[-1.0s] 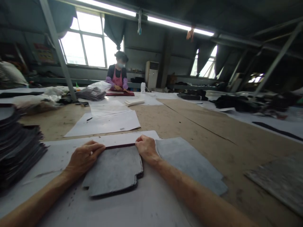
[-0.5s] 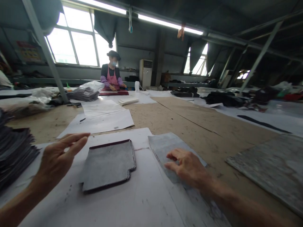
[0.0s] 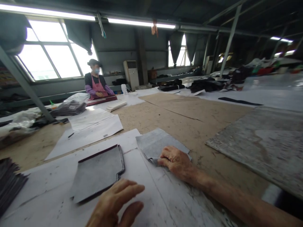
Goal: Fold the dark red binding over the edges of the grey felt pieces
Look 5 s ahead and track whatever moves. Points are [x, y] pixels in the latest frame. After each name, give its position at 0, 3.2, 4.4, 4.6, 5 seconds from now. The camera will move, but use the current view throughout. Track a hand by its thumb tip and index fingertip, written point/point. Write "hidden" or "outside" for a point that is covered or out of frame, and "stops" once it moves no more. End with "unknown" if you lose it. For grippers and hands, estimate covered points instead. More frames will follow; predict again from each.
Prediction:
grey felt piece with dark red backing: [162, 146] [206, 150] outside outside outside
left hand: [143, 198]/[149, 186] [142, 165]/[143, 151] [106, 222]/[116, 222] [101, 226]/outside outside
right hand: [159, 160]/[162, 163] [194, 150]/[194, 156] [142, 202]/[137, 206] [145, 204]/[140, 212] [141, 219]/[137, 222]

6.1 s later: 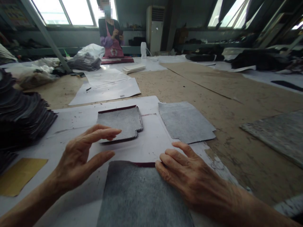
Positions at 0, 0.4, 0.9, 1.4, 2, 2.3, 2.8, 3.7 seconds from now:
grey felt piece with dark red backing: [142, 197] [156, 198] [163, 199] stops
left hand: [118, 153]/[125, 136] [157, 161]/[169, 161] [156, 173]/[178, 164] [163, 179]/[176, 167] [163, 177]/[177, 168] [160, 180]/[176, 172] [160, 185]/[175, 181] [162, 186]/[180, 175]
right hand: [169, 171]/[157, 168] [194, 174]/[175, 164] [204, 195]/[181, 176] [202, 193]/[180, 175] [208, 191]/[183, 176] [209, 192]/[185, 174] [204, 184]/[180, 170] [207, 189]/[187, 179]

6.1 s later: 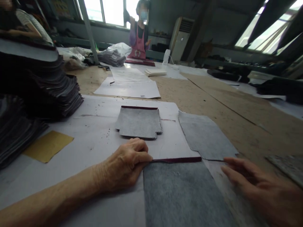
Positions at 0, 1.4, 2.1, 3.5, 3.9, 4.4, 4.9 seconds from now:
grey felt piece with dark red backing: [185, 194] [169, 190] [166, 189] [172, 197] [149, 203] [169, 196] [191, 188]
left hand: [146, 159]/[155, 163] [133, 178]/[132, 182] [134, 176]/[132, 181] [134, 176]/[134, 181] [137, 171]/[136, 166] unknown
right hand: [222, 162]/[220, 161] [169, 168]/[153, 158] [169, 170]/[148, 159] [172, 162]/[169, 155] [159, 178]/[161, 179] unknown

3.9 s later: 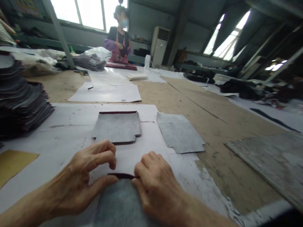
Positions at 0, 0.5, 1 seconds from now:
grey felt piece with dark red backing: [124, 205] [143, 192] [161, 181]

